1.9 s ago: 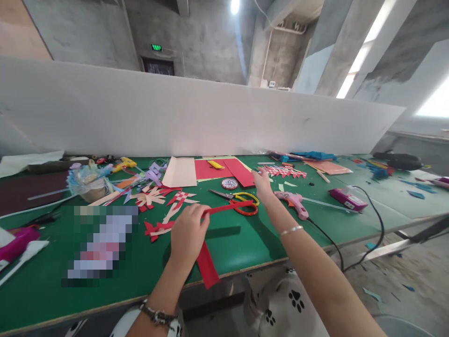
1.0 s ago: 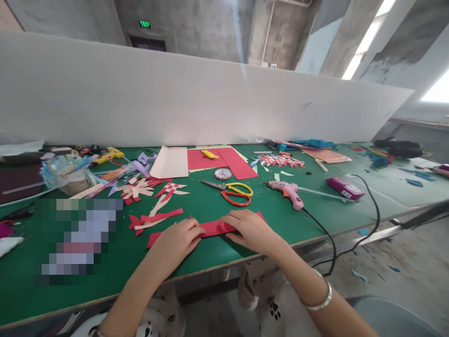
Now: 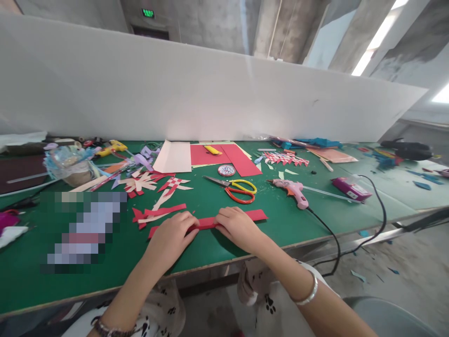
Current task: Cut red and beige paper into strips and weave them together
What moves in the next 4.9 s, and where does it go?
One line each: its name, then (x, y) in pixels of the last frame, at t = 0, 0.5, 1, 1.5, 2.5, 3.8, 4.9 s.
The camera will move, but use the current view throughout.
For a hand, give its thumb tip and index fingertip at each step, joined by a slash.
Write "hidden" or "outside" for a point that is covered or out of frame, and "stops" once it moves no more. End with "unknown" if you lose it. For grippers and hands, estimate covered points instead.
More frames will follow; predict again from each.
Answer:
long folded red paper strip: (208, 223) (205, 224) (207, 223) (227, 205) (205, 234) (214, 229) (204, 230)
left hand: (196, 227)/(198, 230) (188, 226)/(193, 219) (193, 224)/(195, 223) (208, 215)/(205, 210) (204, 229)/(207, 227) (211, 231)/(211, 230) (192, 234)/(185, 243)
right hand: (217, 226)/(218, 227) (219, 224)/(216, 216) (219, 225)/(219, 224) (226, 211)/(227, 214) (217, 230)/(217, 234) (220, 228)/(218, 227) (215, 223)/(220, 224)

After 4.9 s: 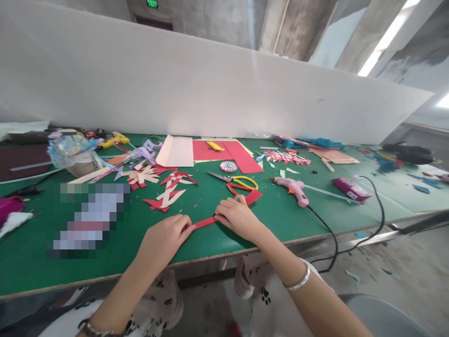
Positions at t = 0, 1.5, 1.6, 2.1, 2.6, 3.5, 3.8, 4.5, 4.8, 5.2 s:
long folded red paper strip: (205, 223) (203, 225) (203, 225) (207, 217) (211, 220) (212, 214) (191, 223) (186, 255) (188, 265) (184, 264)
short red paper scrap: (185, 178) (185, 178) (185, 178) (185, 178) (185, 178) (185, 178) (185, 178) (185, 178) (182, 178) (145, 154)
left hand: (193, 226)/(186, 234) (189, 222)/(189, 229) (191, 222)/(193, 224) (191, 221)/(193, 223) (199, 229)/(199, 215) (179, 205)/(173, 192) (155, 187)/(154, 183) (204, 191)/(205, 196) (218, 209)/(216, 218) (213, 217)/(208, 222)
right hand: (216, 216)/(220, 217) (211, 219)/(209, 219) (209, 222)/(208, 219) (220, 214)/(220, 216) (225, 215)/(221, 218) (222, 216)/(218, 218) (199, 232)/(199, 226) (203, 198)/(203, 192) (187, 181)/(185, 180) (155, 164)/(152, 162)

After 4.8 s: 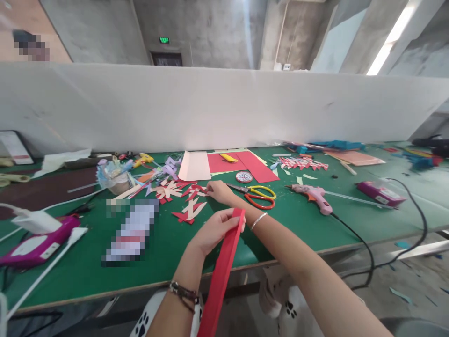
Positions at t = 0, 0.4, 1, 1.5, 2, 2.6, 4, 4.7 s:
long folded red paper strip: (222, 271) (219, 270) (229, 267) (245, 262) (239, 265) (233, 268) (232, 264) (230, 262)
short red paper scrap: (203, 190) (172, 170) (165, 185) stops
left hand: (244, 218)/(242, 227) (240, 227)/(236, 232) (228, 203)/(230, 211) (231, 200)/(230, 213) (229, 198)/(230, 214) (226, 200)/(225, 216) (225, 197)/(222, 212) (227, 199)/(226, 213)
right hand: (208, 193)/(206, 191) (181, 179)/(178, 177) (221, 191)/(227, 202) (233, 197)/(239, 209) (230, 199)/(238, 211) (228, 205)/(235, 215) (228, 200)/(235, 213) (229, 200)/(234, 212)

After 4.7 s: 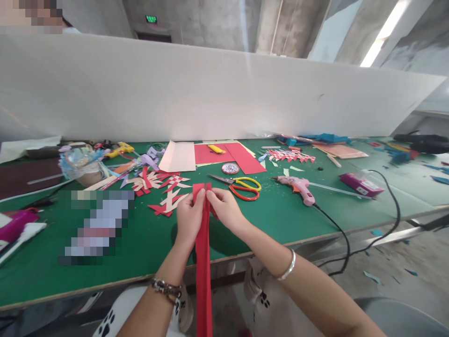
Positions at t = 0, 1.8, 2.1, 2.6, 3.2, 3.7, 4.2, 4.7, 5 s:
long folded red paper strip: (203, 257) (193, 271) (173, 280) (176, 265) (192, 244) (197, 238) (208, 222) (216, 237) (208, 241)
red and beige checkered woven piece: (174, 181) (174, 181) (174, 181) (171, 181) (179, 180) (230, 160) (267, 154) stops
left hand: (204, 191)/(203, 206) (200, 253)/(205, 260) (169, 274)/(178, 290) (159, 273)/(170, 288) (188, 248)/(190, 262) (198, 238)/(196, 251) (211, 200)/(212, 208) (211, 194)/(213, 194) (210, 192)/(211, 209)
right hand: (207, 192)/(212, 204) (142, 219)/(141, 197) (118, 214)/(109, 212) (165, 187)/(170, 178) (177, 186)/(179, 176) (230, 151)/(229, 151) (263, 138)/(265, 137) (210, 189)/(216, 199) (210, 194)/(216, 208)

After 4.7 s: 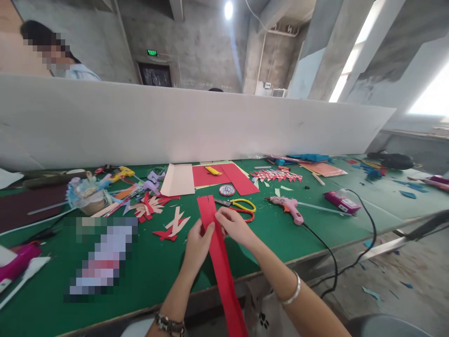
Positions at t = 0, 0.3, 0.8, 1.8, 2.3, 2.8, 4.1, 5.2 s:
long folded red paper strip: (220, 262) (213, 267) (214, 271) (216, 270) (220, 256) (214, 248) (219, 242) (217, 235)
left hand: (215, 221)/(216, 219) (214, 219)/(214, 234) (216, 220)/(212, 236) (212, 217)/(212, 233) (223, 223)/(220, 236) (215, 219)/(210, 235) (221, 221)/(220, 235) (219, 219)/(215, 236)
right hand: (213, 216)/(219, 225) (214, 221)/(220, 234) (215, 220)/(223, 236) (217, 224)/(224, 237) (225, 216)/(233, 231) (222, 221)/(230, 235) stops

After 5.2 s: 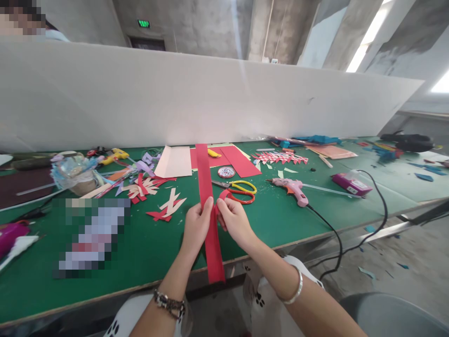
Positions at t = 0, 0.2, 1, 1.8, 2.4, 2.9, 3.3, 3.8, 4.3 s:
long folded red paper strip: (210, 215) (212, 213) (212, 210) (213, 207) (212, 205) (212, 203) (209, 203) stops
left hand: (213, 198)/(208, 217) (216, 201)/(214, 217) (216, 201)/(216, 215) (215, 201)/(213, 217) (216, 202)/(215, 214) (216, 202)/(214, 216) (213, 199)/(215, 210) (214, 200)/(213, 215) (217, 202)/(214, 217)

